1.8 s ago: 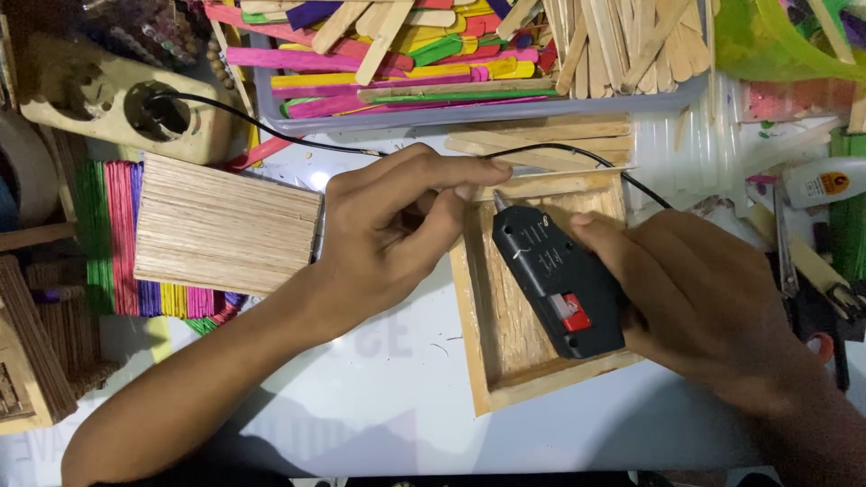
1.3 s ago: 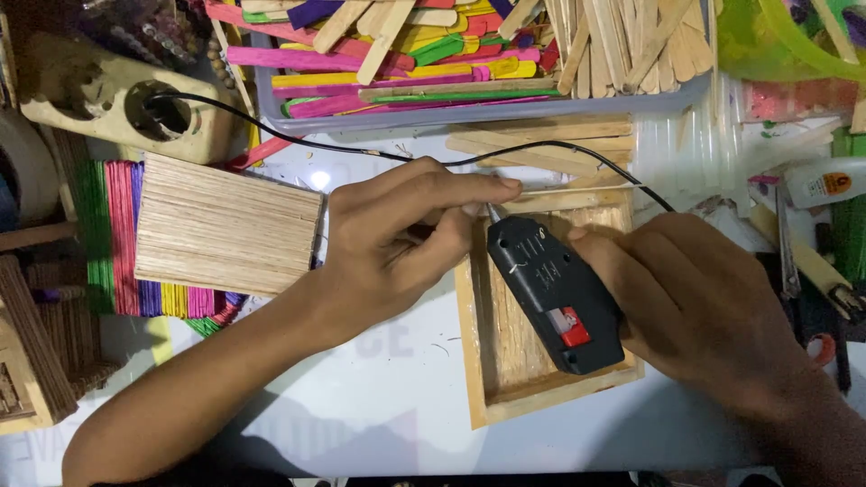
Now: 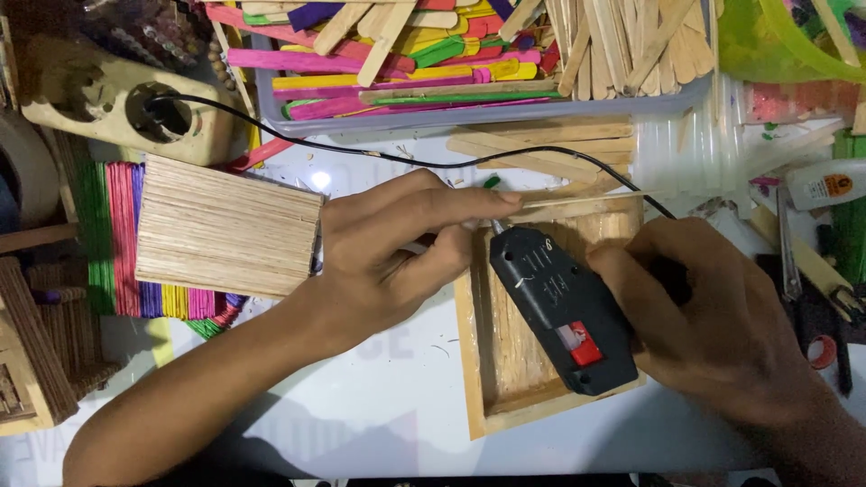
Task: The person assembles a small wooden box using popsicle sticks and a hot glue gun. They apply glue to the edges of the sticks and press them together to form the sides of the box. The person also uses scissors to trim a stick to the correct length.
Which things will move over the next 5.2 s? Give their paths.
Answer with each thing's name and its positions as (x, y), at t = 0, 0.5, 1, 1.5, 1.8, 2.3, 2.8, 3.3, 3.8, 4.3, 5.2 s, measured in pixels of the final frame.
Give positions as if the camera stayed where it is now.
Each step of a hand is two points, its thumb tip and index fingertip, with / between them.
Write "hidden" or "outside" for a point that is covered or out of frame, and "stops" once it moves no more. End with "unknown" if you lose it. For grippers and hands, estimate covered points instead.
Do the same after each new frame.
black hot glue gun: (564, 307) (572, 306) (588, 301) (608, 294) (612, 292) (596, 309) (582, 315) (584, 320) (588, 312) stops
square popsicle-stick box: (551, 317) (550, 317) (544, 313) (540, 303) (539, 302) (545, 314) (550, 317) (551, 317) (545, 315) (542, 311) (550, 315)
left hand: (466, 210)/(503, 202) (464, 209)/(501, 200) (453, 199)/(492, 194) (447, 193)/(485, 186) (447, 193)/(484, 184) (464, 208)/(504, 205) (475, 218)/(514, 213) (470, 214)/(513, 209) (458, 205)/(504, 207) (450, 200)/(492, 196) (459, 201)/(506, 200)
right hand: (622, 316)/(595, 253) (624, 309)/(608, 260) (666, 291)/(625, 244) (649, 282)/(650, 248) (636, 291)/(648, 247) (650, 292)/(634, 256) (627, 294)/(610, 255) (623, 306)/(608, 258) (631, 287)/(610, 247) (628, 301)/(617, 242) (621, 289)/(610, 244)

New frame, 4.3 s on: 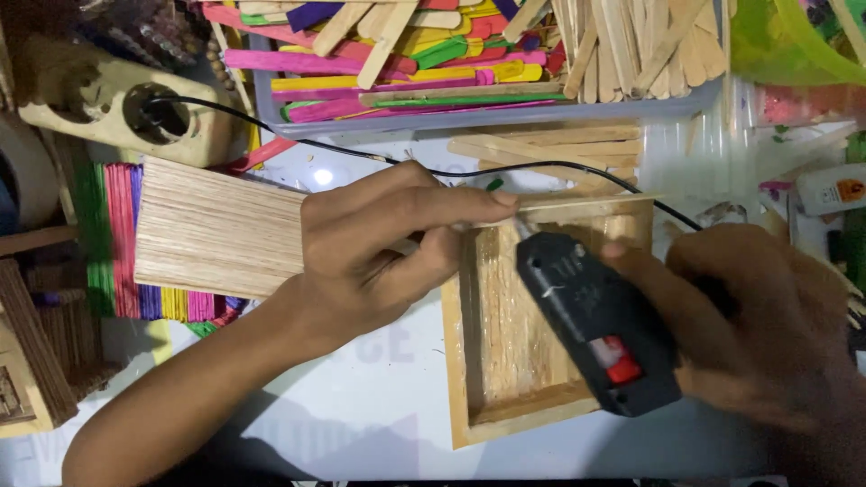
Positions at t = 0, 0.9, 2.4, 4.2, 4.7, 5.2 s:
black hot glue gun: (598, 321) (592, 318) (577, 313) hidden (846, 211) hidden
square popsicle-stick box: (547, 322) (554, 326) (557, 332) (517, 282) (499, 249) (486, 230)
left hand: (453, 206)/(497, 204) (462, 207)/(511, 207) (471, 209)/(519, 206) (393, 115)/(429, 100) (363, 88)/(401, 70) (323, 62)/(357, 49)
right hand: (634, 307)/(623, 248) (627, 296)/(616, 250) (629, 276)/(599, 245) unknown

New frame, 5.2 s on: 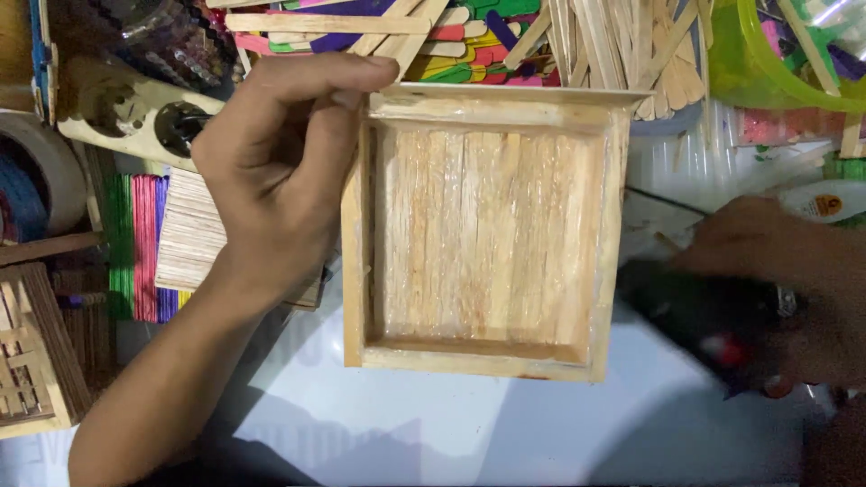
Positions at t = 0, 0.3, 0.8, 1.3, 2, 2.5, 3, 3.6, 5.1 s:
square popsicle-stick box: (487, 234) (499, 254) (533, 327) (547, 379) (552, 372) (570, 345) (616, 359) (623, 365) (613, 375)
left hand: (343, 84)/(374, 73) (372, 112)/(407, 105) (437, 202)/(483, 201) (516, 263)/(559, 268) (522, 247)/(542, 222) (508, 237)/(533, 206) (491, 384)/(551, 212) (503, 447)/(547, 214) (494, 479)/(526, 231)

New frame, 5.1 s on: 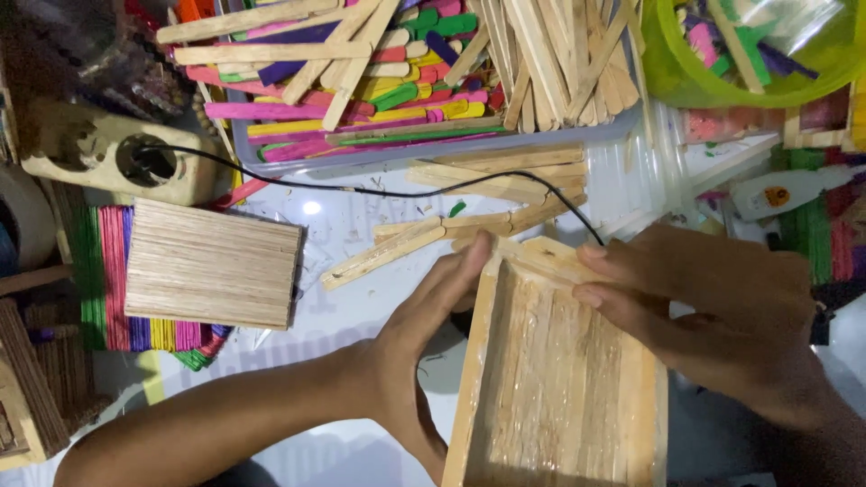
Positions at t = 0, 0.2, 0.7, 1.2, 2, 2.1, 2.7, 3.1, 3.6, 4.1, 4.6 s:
square popsicle-stick box: (562, 379) (562, 382) (568, 391) (571, 392) (567, 395) (567, 396) (566, 390) (567, 392) (568, 392) (564, 404) (563, 398)
left hand: outside/(474, 243) outside/(472, 249) outside/(463, 292) outside/(467, 303) outside/(473, 299) outside/(476, 299) outside/(481, 299) outside/(482, 301) outside/(484, 301) outside/(492, 324) (462, 485)/(490, 314)
right hand: (582, 293)/(583, 254) (584, 296)/(577, 256) (588, 330)/(592, 293) (590, 341)/(585, 304) (588, 327)/(591, 304) (573, 335)/(589, 305) (581, 327)/(578, 298) (580, 327)/(580, 298) (577, 331)/(575, 296) (587, 345)/(579, 319) (598, 350)/(579, 313)

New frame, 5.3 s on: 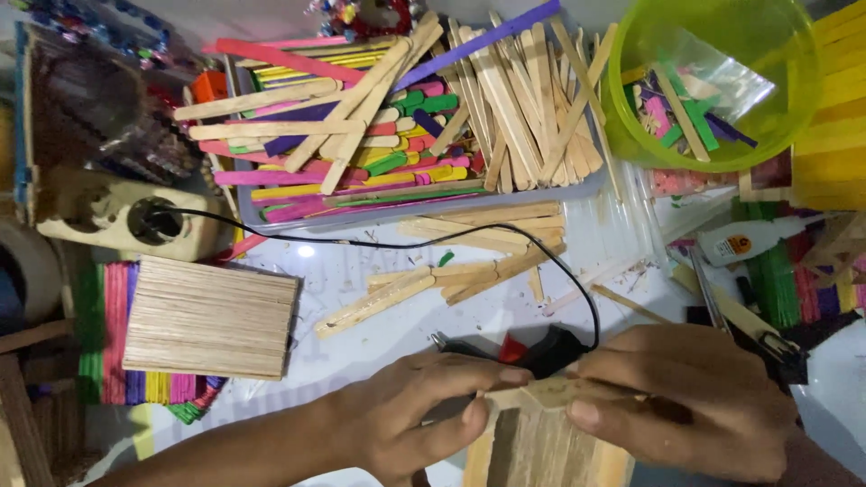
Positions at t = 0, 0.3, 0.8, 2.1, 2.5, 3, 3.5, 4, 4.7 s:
square popsicle-stick box: (551, 446) (550, 439) (550, 445) (561, 448) (546, 441) (535, 433) (533, 435) (522, 430) (516, 431)
left hand: outside/(489, 404) (479, 417)/(502, 378) (476, 448)/(506, 396) (494, 454)/(516, 401) (469, 458)/(499, 388) outside/(449, 336) outside/(481, 306) outside/(491, 310) outside/(489, 310)
right hand: (574, 410)/(571, 386) (589, 440)/(566, 395) (595, 441)/(584, 398) (617, 461)/(595, 395) (595, 435)/(591, 388) (567, 355)/(582, 316) (576, 337)/(569, 315) (577, 328)/(565, 315) (579, 326)/(565, 316)

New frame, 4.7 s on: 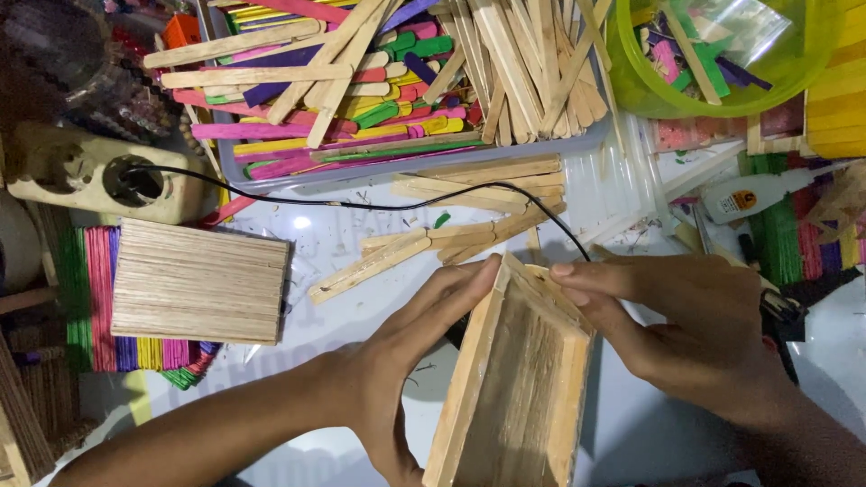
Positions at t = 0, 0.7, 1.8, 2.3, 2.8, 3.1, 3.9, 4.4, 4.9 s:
square popsicle-stick box: (514, 386) (512, 385) (506, 296) (476, 199) (560, 259) (551, 240) (524, 186) (502, 194) (503, 194)
left hand: outside/(487, 265) outside/(492, 270) (395, 336)/(417, 189) (376, 250)/(323, 167) (383, 252)/(371, 191) (388, 258)/(401, 245) (431, 384)/(387, 257) (440, 311)/(360, 241) (446, 330)/(379, 259)
right hand: (579, 282)/(565, 272) (581, 286)/(572, 273) (643, 240)/(656, 208) (668, 269)/(637, 210) (680, 305)/(704, 273) (691, 297)/(703, 283) (649, 324)/(653, 311) (634, 331)/(620, 314) (596, 347)/(623, 320)

